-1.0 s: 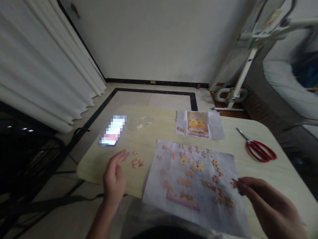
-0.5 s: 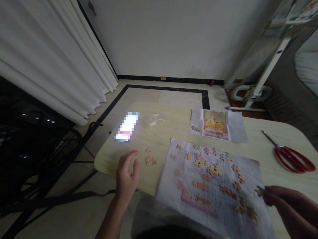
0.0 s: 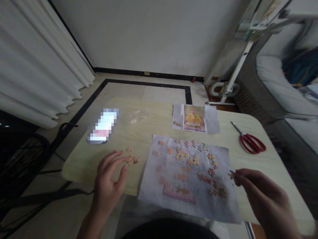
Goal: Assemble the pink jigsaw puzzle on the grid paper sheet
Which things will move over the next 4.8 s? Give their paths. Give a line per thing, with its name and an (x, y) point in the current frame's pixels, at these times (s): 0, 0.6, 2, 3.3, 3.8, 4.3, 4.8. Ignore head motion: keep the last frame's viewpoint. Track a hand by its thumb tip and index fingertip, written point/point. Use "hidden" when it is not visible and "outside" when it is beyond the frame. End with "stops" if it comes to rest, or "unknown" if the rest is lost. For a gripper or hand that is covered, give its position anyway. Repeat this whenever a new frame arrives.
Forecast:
small pinkish jigsaw puzzle piece: (232, 175) (243, 181) (274, 197) (239, 188) (262, 197) (273, 203) (270, 203)
left hand: (127, 165)/(129, 159) (148, 188)/(153, 179) (214, 184)/(216, 187) (234, 182)/(226, 182) (221, 183)/(223, 185) (214, 190)/(216, 190) (213, 200)/(213, 203)
right hand: (238, 178)/(239, 175) (249, 182)/(249, 181) (279, 199)/(277, 199) (247, 192)/(247, 192) (264, 197)/(264, 197) (275, 204)/(276, 204) (275, 204)/(273, 203)

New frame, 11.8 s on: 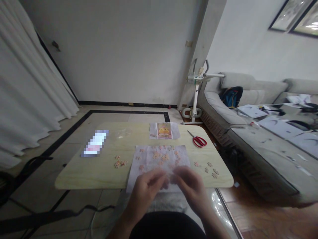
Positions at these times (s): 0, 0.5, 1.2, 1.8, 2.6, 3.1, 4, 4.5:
small pinkish jigsaw puzzle piece: (170, 174) (169, 178) (172, 182) (170, 183) (172, 184) (171, 186) (172, 186) hidden
left hand: (165, 176)/(167, 178) (166, 181)/(171, 181) (168, 183)/(172, 183) (169, 185)/(173, 182) (170, 187)/(174, 184) stops
right hand: (173, 176)/(173, 176) (174, 181)/(172, 179) (176, 184)/(174, 183) (174, 186)/(173, 191) (172, 186)/(173, 187) (172, 186)/(174, 187) (172, 185)/(175, 187) (173, 185)/(174, 191)

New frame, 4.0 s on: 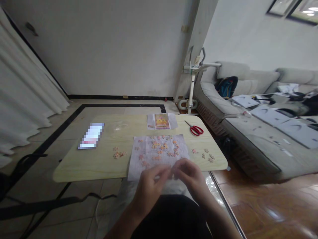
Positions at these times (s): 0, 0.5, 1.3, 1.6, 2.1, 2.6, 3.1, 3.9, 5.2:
small pinkish jigsaw puzzle piece: (172, 171) hidden hidden hidden (166, 159) (166, 157) (166, 159) (167, 160) (189, 151)
left hand: (170, 170)/(174, 169) (171, 170)/(173, 171) (169, 165)/(171, 173) (164, 162)/(167, 167) (161, 159)/(166, 160) (161, 157)/(166, 160) (161, 158)/(165, 160) (162, 162)/(166, 162) (173, 153)/(173, 157)
right hand: (172, 169)/(175, 171) (173, 169)/(174, 174) (170, 166)/(171, 172) (168, 161)/(168, 166) (168, 157)/(167, 161) (170, 155)/(169, 157) (169, 159)/(169, 159) (172, 162)/(173, 158) (191, 154)/(189, 151)

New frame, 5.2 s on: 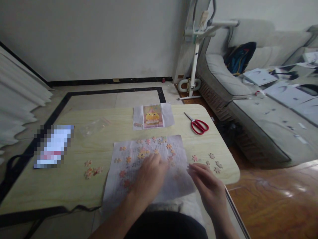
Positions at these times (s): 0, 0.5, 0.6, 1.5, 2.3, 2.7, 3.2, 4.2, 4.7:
small pinkish jigsaw puzzle piece: (188, 168) (187, 166) (187, 167) (179, 170) (177, 170) (177, 171) (180, 171) (173, 171) (170, 169)
left hand: (166, 166)/(166, 170) (159, 165)/(163, 162) (165, 164)/(169, 163) (173, 167)/(174, 165) (172, 168)/(173, 167) (172, 168)/(173, 167) (170, 165)/(172, 163) (168, 166)/(170, 166) (166, 167)/(168, 166)
right hand: (191, 173)/(188, 168) (190, 171)/(186, 165) (190, 171)/(187, 165) (184, 172)/(182, 168) (181, 173)/(179, 168) (181, 173)/(179, 168) (184, 173)/(183, 168) (179, 173)/(177, 169) (175, 173)/(172, 169)

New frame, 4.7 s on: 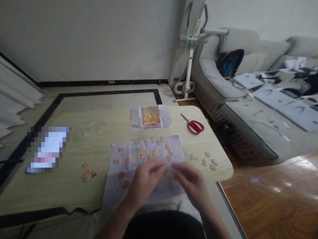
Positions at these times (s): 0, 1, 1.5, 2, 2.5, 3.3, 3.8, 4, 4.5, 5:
small pinkish jigsaw puzzle piece: (169, 167) (169, 168) (168, 169) (168, 168) (169, 169) (180, 172) (177, 171) (177, 171) (178, 172) (211, 165)
left hand: (166, 166)/(168, 165) (163, 166)/(165, 165) (164, 166)/(166, 165) (163, 166)/(165, 166) (163, 166)/(165, 166) (164, 159)/(166, 156) (173, 170)/(178, 167) (174, 174)/(179, 166) (176, 176)/(178, 168) (169, 173)/(170, 168)
right hand: (174, 171)/(171, 168) (174, 172)/(172, 168) (174, 173)/(171, 170) (174, 172)/(171, 170) (175, 173)/(172, 170) (182, 173)/(179, 169) (181, 175)/(178, 172) (180, 175)/(178, 171) (180, 177)/(177, 170) (209, 168)/(207, 163)

